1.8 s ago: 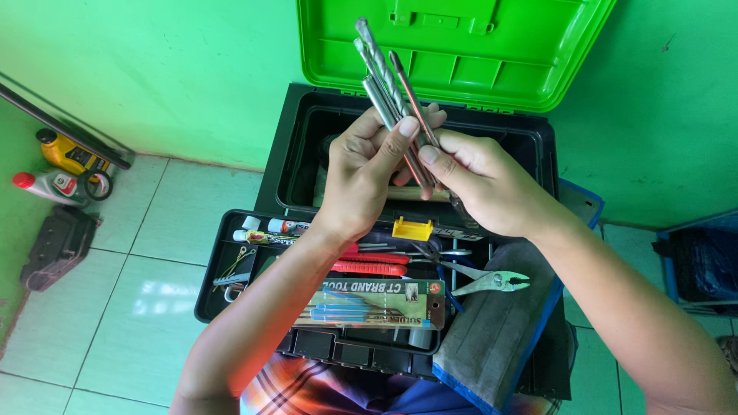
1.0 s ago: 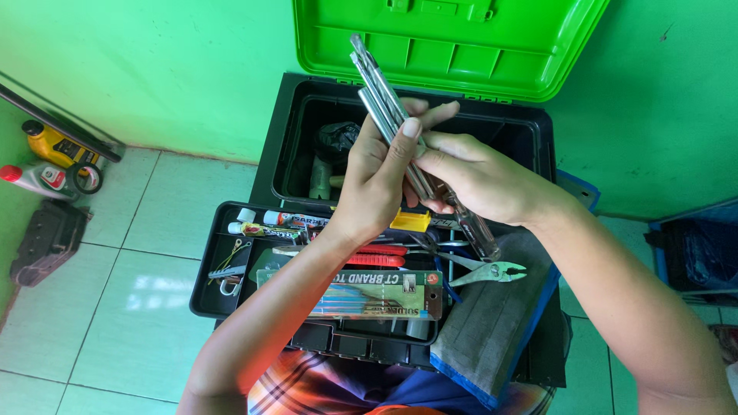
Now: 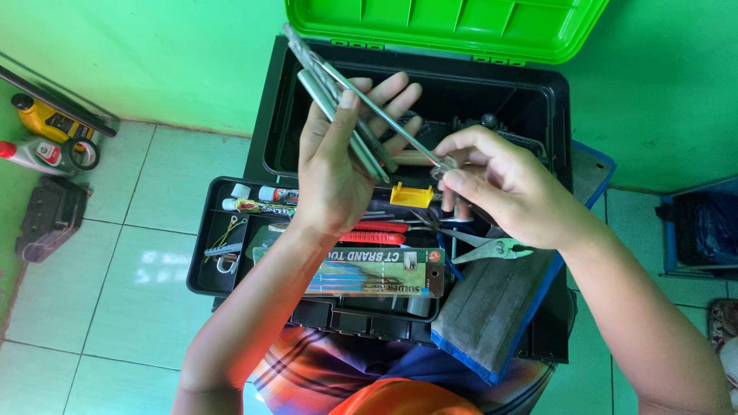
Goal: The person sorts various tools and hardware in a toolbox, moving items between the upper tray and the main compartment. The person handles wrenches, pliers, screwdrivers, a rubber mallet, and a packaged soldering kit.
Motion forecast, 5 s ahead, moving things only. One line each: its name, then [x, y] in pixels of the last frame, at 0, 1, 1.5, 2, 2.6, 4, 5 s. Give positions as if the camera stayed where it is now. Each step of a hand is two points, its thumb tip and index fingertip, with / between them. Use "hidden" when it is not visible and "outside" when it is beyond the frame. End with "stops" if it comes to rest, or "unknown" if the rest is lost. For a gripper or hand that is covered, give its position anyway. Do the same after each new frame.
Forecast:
bunch of metal drill bits and rods: [337, 108] [354, 212] [334, 212] [348, 212] [343, 212] [349, 204] [349, 204]
long screwdriver with dark clear handle: [421, 150] [473, 154] [469, 162] [464, 172] [464, 184] [391, 212] [396, 214]
left hand: [346, 95]/[365, 84] [364, 224]/[346, 221] [324, 223]/[320, 213] [323, 214]/[341, 204] [311, 211]/[336, 196] [323, 233]/[327, 220] [340, 136]/[350, 105]
right hand: [449, 183]/[436, 167] [490, 192]/[477, 191] [492, 202]/[477, 197] [487, 210]/[472, 204] [484, 219]/[470, 213] [476, 209]/[474, 203] [457, 171]/[454, 149]

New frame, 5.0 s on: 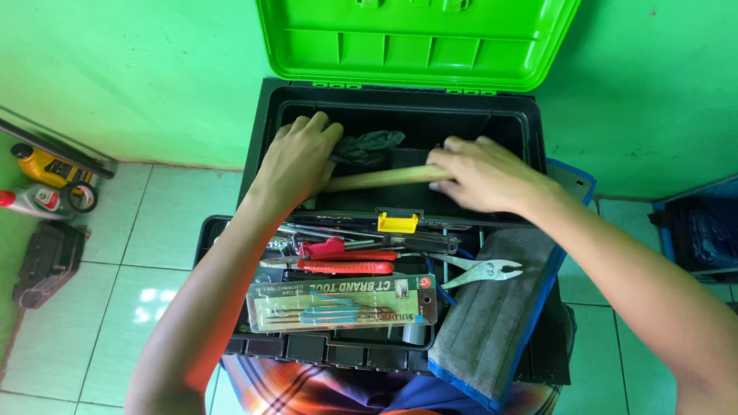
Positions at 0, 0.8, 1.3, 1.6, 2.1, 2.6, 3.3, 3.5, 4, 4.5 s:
mallet with wooden handle: [381, 179] [389, 178] [388, 161] [388, 164] [386, 158] [382, 177] [392, 173] stops
black phone holder mount: [451, 170] [451, 170] [451, 170] [451, 170] [494, 153] [494, 150] [441, 108] [442, 116] [444, 116] [424, 106]
crumpled black plastic bag: [360, 150] [359, 147] [360, 143] [360, 142] [356, 140] [323, 148] stops
left hand: [327, 165]/[335, 135] [326, 157]/[329, 131] [329, 156]/[326, 133] [328, 157]/[324, 134] [326, 154]/[321, 129] [344, 151]/[336, 117] [423, 166]/[405, 82] [428, 180]/[406, 85] [427, 183]/[409, 83] [400, 181]/[405, 82]
right hand: [442, 191]/[438, 171] [467, 185]/[459, 161] [468, 153]/[470, 135] [458, 161]/[466, 121] [511, 159]/[510, 136] [521, 151]/[492, 143] [459, 126]/[436, 126] [456, 132]/[434, 124] [461, 132]/[439, 100] [452, 124]/[458, 89]

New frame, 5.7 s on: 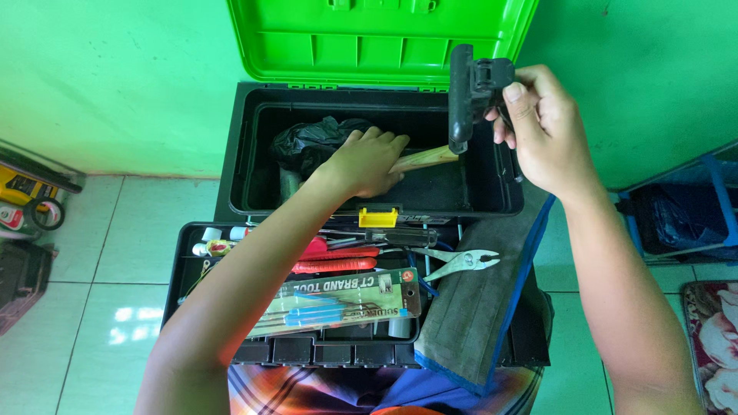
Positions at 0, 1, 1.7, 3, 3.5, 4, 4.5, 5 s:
mallet with wooden handle: [386, 167] [371, 146] [356, 172] [393, 116] [405, 136] [411, 138] [399, 153] [401, 139]
black phone holder mount: [484, 95] [402, 169] [388, 176] stops
crumpled black plastic bag: [314, 142] [314, 142] [324, 143] [329, 168] stops
left hand: [399, 176]/[405, 136] [370, 169]/[371, 140] [327, 141]/[323, 114] [320, 148]/[299, 65] [342, 193]/[321, 85] [348, 198]/[317, 86] [316, 162]/[315, 147] [313, 154]/[313, 103]
right hand: [509, 89]/[499, 91] [427, 150]/[426, 119] [407, 167]/[422, 148] [459, 150]/[483, 168] [459, 153]/[483, 143] [461, 147]/[499, 132] [458, 150]/[482, 156] [457, 128]/[492, 154]

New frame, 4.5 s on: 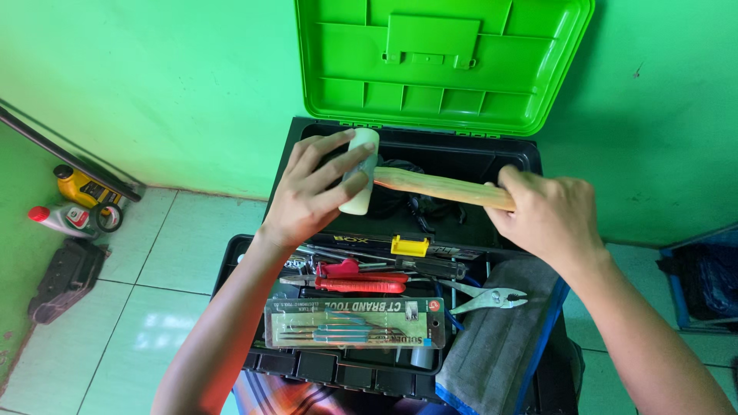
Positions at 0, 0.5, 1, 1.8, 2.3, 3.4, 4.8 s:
mallet with wooden handle: [432, 187] [431, 175] [426, 176] [428, 173] [414, 192] [407, 228] [327, 205]
black phone holder mount: [434, 210] [434, 210] [434, 210] [434, 210] [434, 210] [449, 198] [377, 178]
left hand: [356, 189]/[360, 175] [355, 182]/[359, 137] [351, 175]/[355, 131] [357, 171]/[363, 126] [359, 199]/[354, 151] [352, 216]/[348, 177] [306, 93]/[314, 92]
right hand: [487, 189]/[510, 197] [488, 168]/[521, 195] [459, 207]/[489, 198] [465, 201]/[493, 199] [461, 208]/[472, 195] [459, 191]/[461, 170] [539, 188]/[532, 186]

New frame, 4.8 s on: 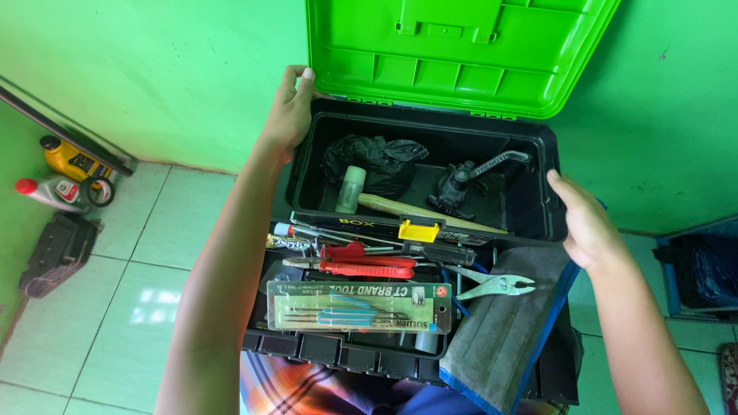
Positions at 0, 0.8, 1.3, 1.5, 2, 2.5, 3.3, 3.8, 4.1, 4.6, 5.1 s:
black toolbox with green lid: [424, 167] [345, 144] [334, 133] stops
silver slip-joint pliers: [495, 285] [495, 285] [495, 285] [495, 285] [495, 285] [483, 283] [480, 284] [465, 255] [468, 249] [472, 246] [477, 257]
left hand: [314, 70]/[321, 69] [239, 58]/[241, 54] [223, 50]/[232, 62] [219, 47]/[223, 58] [158, 174]/[176, 180] [212, 247]/[233, 234] [230, 244]/[239, 237] [227, 247]/[237, 243] [228, 255]/[234, 250] [225, 266]/[226, 262] [458, 369]/[452, 334]
right hand: [553, 175]/[545, 174] [470, 158]/[456, 146] [456, 140]/[451, 126] [466, 147]/[458, 137] [492, 268]/[491, 235] [471, 275]/[476, 251] [474, 296]/[480, 273] [460, 269]/[464, 251] [462, 260]/[463, 238] [467, 262]/[467, 235] [540, 283]/[545, 287]

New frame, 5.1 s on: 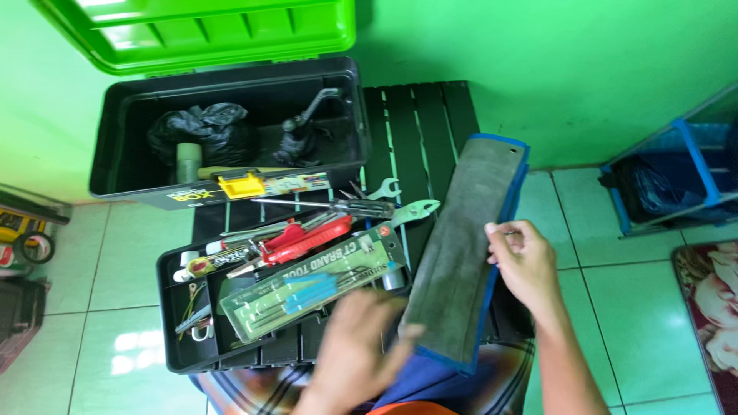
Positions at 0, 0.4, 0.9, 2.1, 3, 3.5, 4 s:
black tool tray: [283, 288] [283, 288] [283, 288] [283, 288] [294, 276] stops
grey tool roll with blue trim: [467, 248] [474, 243] [480, 239] [481, 244] [475, 243] stops
left hand: [413, 334]/[400, 301] [488, 334]/[453, 257] [466, 309]/[446, 233] [440, 312]/[437, 271] [179, 287]/[198, 281] [170, 297]/[192, 296] [174, 298]/[197, 295]
right hand: [489, 229]/[498, 232] [490, 227]/[492, 222] [503, 211]/[530, 196] [460, 205]/[483, 173] [380, 202]/[387, 216] [381, 196]/[395, 227] [386, 185]/[393, 215]

